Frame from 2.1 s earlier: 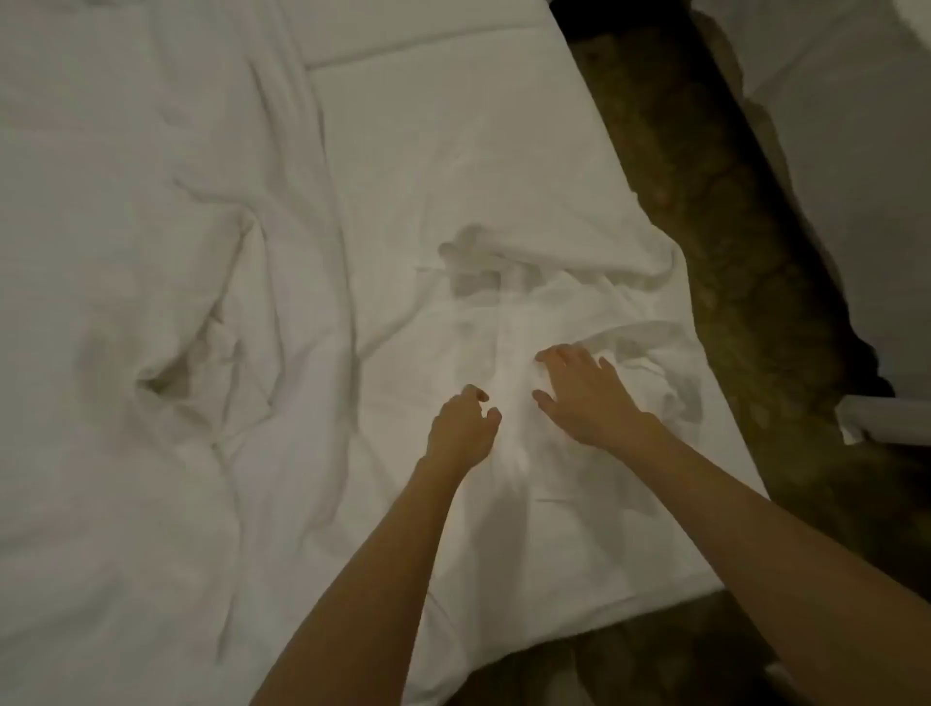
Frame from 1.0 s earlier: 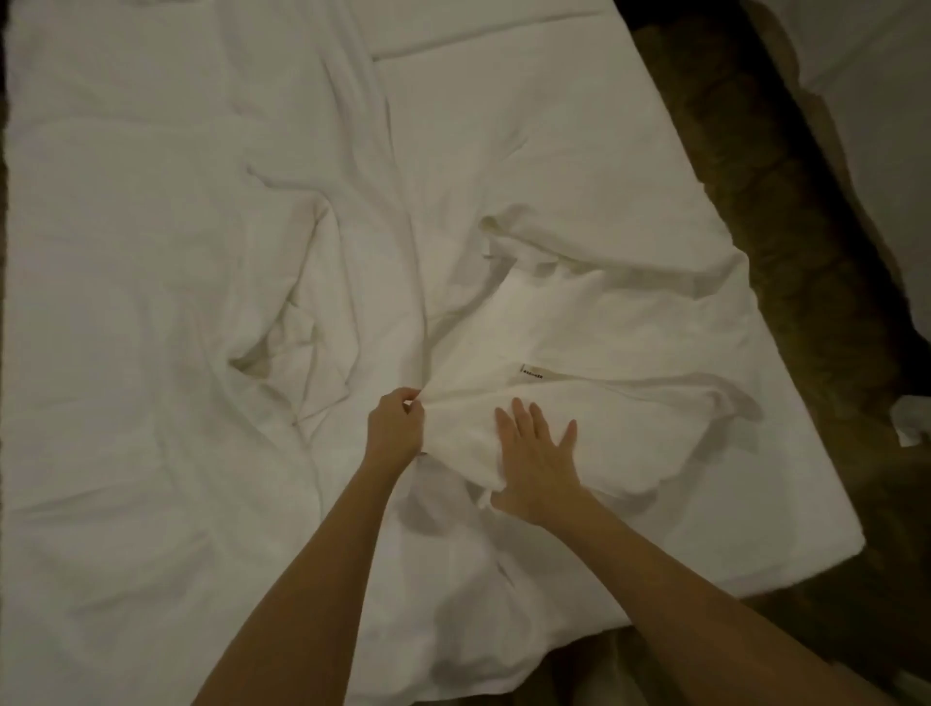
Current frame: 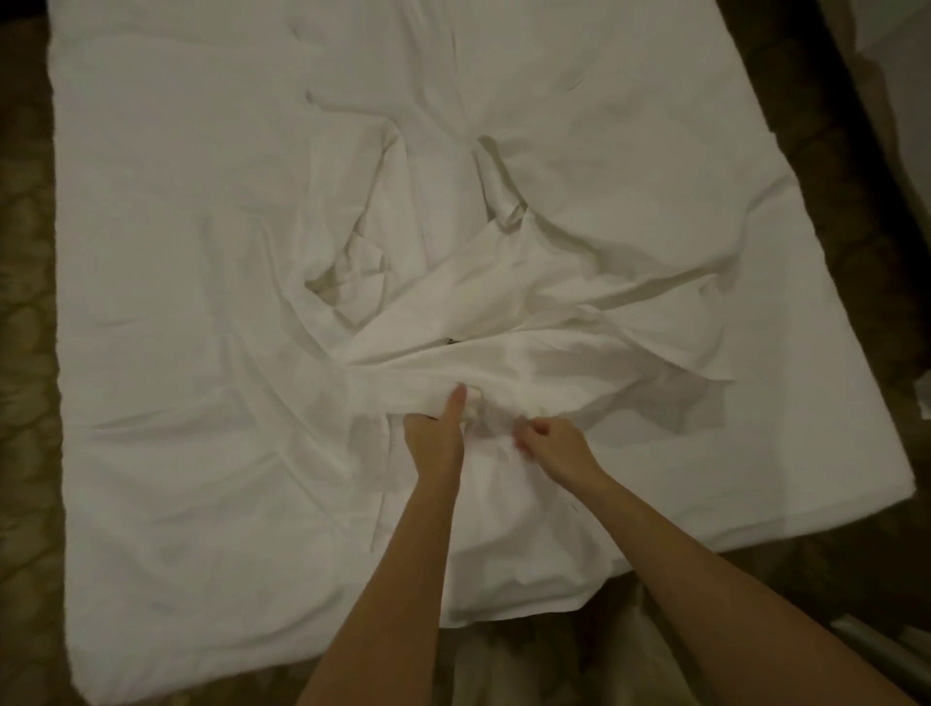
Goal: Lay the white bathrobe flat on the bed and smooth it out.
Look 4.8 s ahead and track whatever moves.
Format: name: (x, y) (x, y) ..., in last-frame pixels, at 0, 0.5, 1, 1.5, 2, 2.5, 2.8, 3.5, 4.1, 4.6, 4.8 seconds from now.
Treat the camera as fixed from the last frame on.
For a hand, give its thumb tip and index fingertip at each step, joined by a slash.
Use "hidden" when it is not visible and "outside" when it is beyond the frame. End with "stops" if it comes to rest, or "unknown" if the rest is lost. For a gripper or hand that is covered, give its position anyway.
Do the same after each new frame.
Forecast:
white cloth with small label (bathrobe): (545, 298) (560, 278) (593, 261) (623, 252) (609, 306) (573, 334) (561, 335) (536, 328) (394, 345) (413, 345) (434, 340)
left hand: (463, 383)/(450, 386) (476, 345)/(472, 347) (586, 347)/(602, 343) (559, 338)/(571, 344) (589, 437)/(549, 428) (483, 409)/(482, 417) (419, 332)/(412, 336) (325, 290)/(331, 287) (176, 309)/(177, 297) (335, 437)/(319, 406) (471, 460)/(482, 460)
right hand: (521, 429)/(520, 451) (591, 373)/(574, 366) (648, 349)/(636, 357) (647, 326)/(647, 317) (678, 442)/(682, 444) (607, 511)/(617, 516) (587, 503)/(589, 512) (488, 495)/(500, 495) (282, 560)/(301, 561) (485, 447)/(476, 447) (511, 428)/(500, 432)

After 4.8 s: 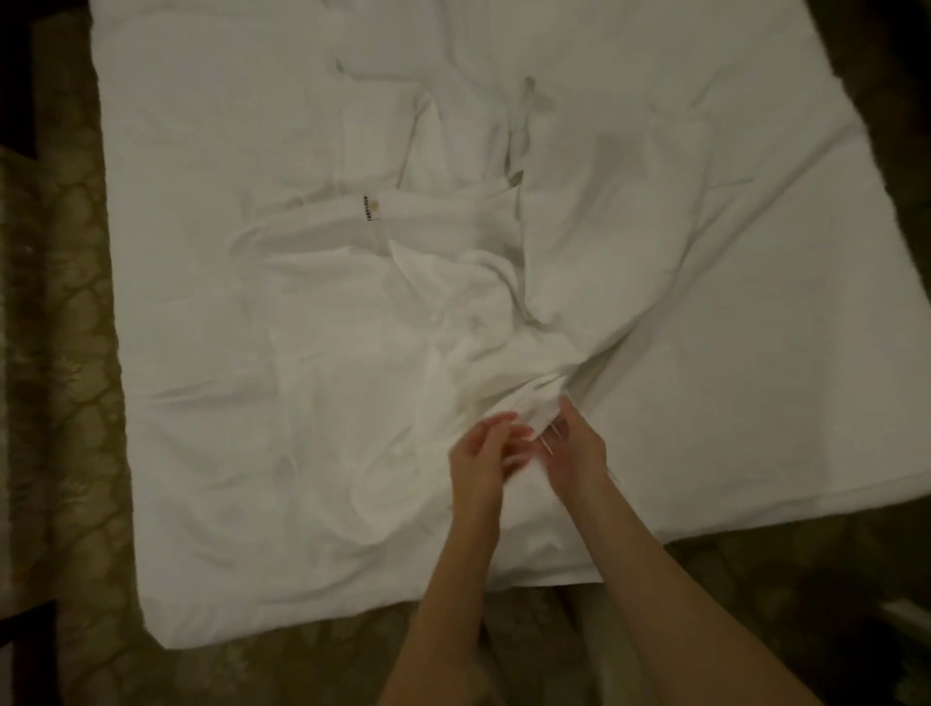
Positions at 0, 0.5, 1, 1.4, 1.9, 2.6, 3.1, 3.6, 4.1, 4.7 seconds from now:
white cloth with small label (bathrobe): (473, 306) (487, 316) (481, 308) (487, 312) (543, 316) (590, 303) (619, 302) (635, 298) (665, 298) (630, 320)
left hand: (511, 425)/(523, 426) (548, 435)/(530, 438) (510, 422)/(498, 405) (517, 408)/(513, 389) (586, 387)/(584, 386) (662, 375)/(655, 368) (775, 335)/(763, 344) (791, 364)/(729, 352) (875, 373)/(836, 370) (898, 393)/(928, 408)
right hand: (550, 396)/(538, 401) (583, 441)/(572, 437) (569, 381)/(537, 386) (610, 345)/(594, 347) (695, 361)/(714, 364) (764, 322)/(725, 324) (784, 330)/(778, 320) (860, 270)/(841, 274) (916, 316)/outside (924, 348)/(919, 352)

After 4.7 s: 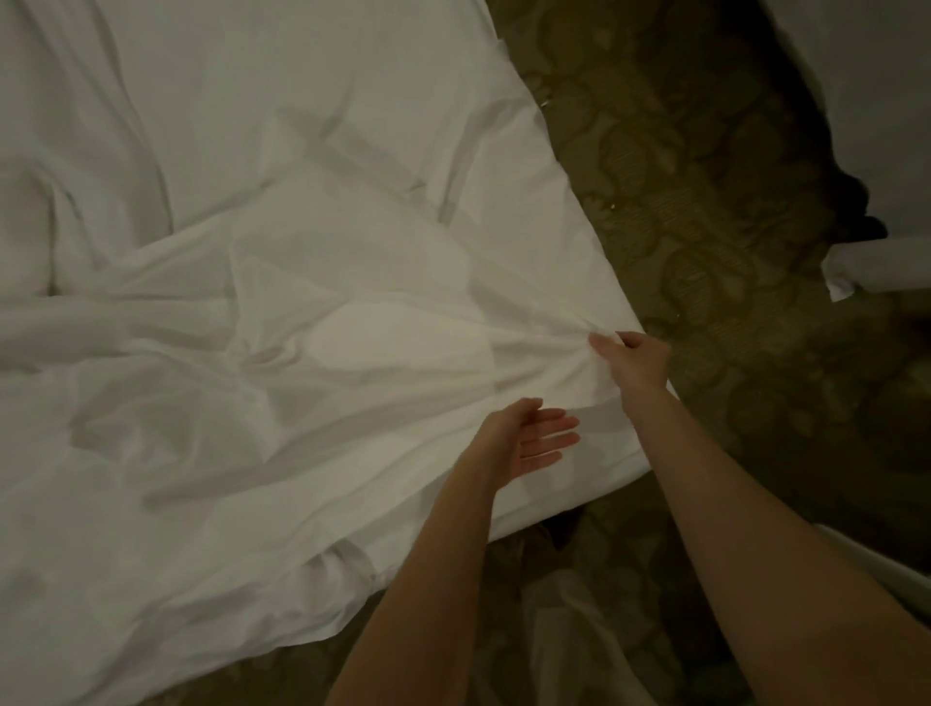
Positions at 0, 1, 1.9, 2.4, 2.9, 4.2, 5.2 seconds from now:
white cloth with small label (bathrobe): (269, 386) (207, 339) (244, 273) (312, 280) (270, 279) (230, 385) (200, 425)
left hand: (542, 402)/(566, 414) (274, 118)/(274, 118) (325, 56)/(326, 45) (366, 19)/(364, 12) (454, 168)/(443, 121) (477, 391)/(461, 347) (49, 534)/(20, 542)
right hand: (589, 338)/(600, 337) (407, 170)/(411, 150) (391, 116)/(393, 133) (468, 109)/(468, 139) (484, 202)/(504, 194) (536, 335)/(546, 297) (97, 527)/(96, 485)

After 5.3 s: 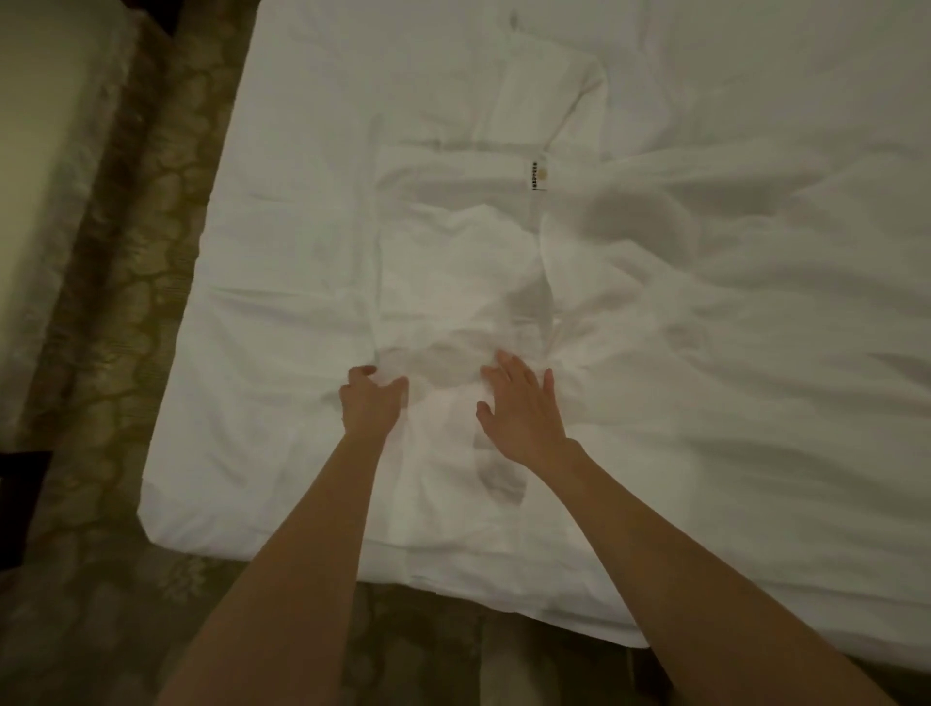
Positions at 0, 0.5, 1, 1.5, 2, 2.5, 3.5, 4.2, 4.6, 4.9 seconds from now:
white cloth with small label (bathrobe): (676, 371) (658, 363) (680, 357) (823, 372) (879, 385) (911, 373) (915, 404) (845, 371) (828, 347) (802, 368)
left hand: (403, 379)/(372, 374) (371, 375)/(363, 385) (554, 397)/(568, 353) outside outside outside (781, 255)/(750, 261) (903, 182)/(902, 155) (918, 133)/(886, 146) (911, 136)/(889, 141)
right hand: (479, 398)/(482, 365) (394, 413)/(416, 392) (518, 305)/(523, 322) outside/(918, 365) outside outside (865, 307)/(875, 277) outside outside outside

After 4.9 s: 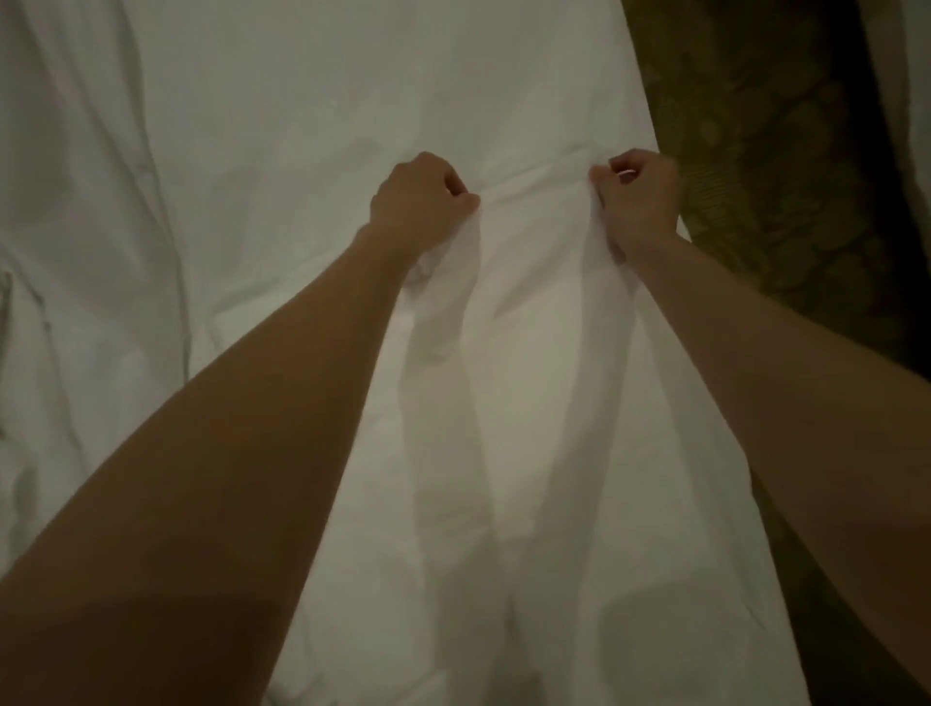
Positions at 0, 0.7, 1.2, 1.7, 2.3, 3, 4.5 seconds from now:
white cloth with small label (bathrobe): (502, 466) (471, 478) (486, 467) (471, 463) (482, 427) (467, 449) (494, 514)
left hand: (473, 192)/(462, 195) (231, 324)/(228, 317) (218, 263)/(222, 261) (247, 244)/(233, 230) (255, 235)/(243, 229) (315, 469)/(307, 466) outside
right hand: (598, 159)/(599, 162) (378, 280)/(364, 246) (300, 273)/(283, 219) (435, 202)/(444, 187) (539, 132)/(552, 129) (435, 435)/(426, 378) (719, 655)/(761, 633)

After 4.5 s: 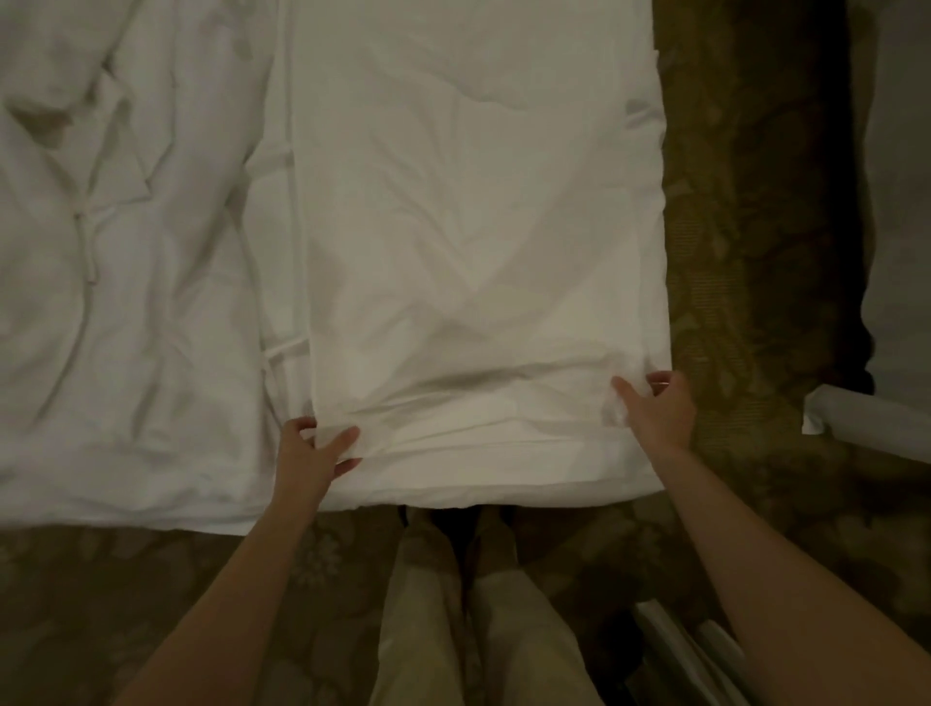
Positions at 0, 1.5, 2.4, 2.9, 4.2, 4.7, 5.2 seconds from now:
white cloth with small label (bathrobe): (473, 204) (475, 212) (465, 176) (456, 113) (454, 95) stops
left hand: (355, 424)/(325, 413) (340, 472)/(344, 460) (283, 260)/(280, 260) (269, 8)/(270, 29) (391, 86)/(382, 49) (437, 161)/(434, 111) (352, 166)/(330, 129)
right hand: (613, 378)/(649, 376) (654, 429)/(666, 432) (645, 263)/(643, 247) (638, 14)/(629, 32) (491, 78)/(501, 41) (425, 152)/(427, 116) (607, 151)/(630, 130)

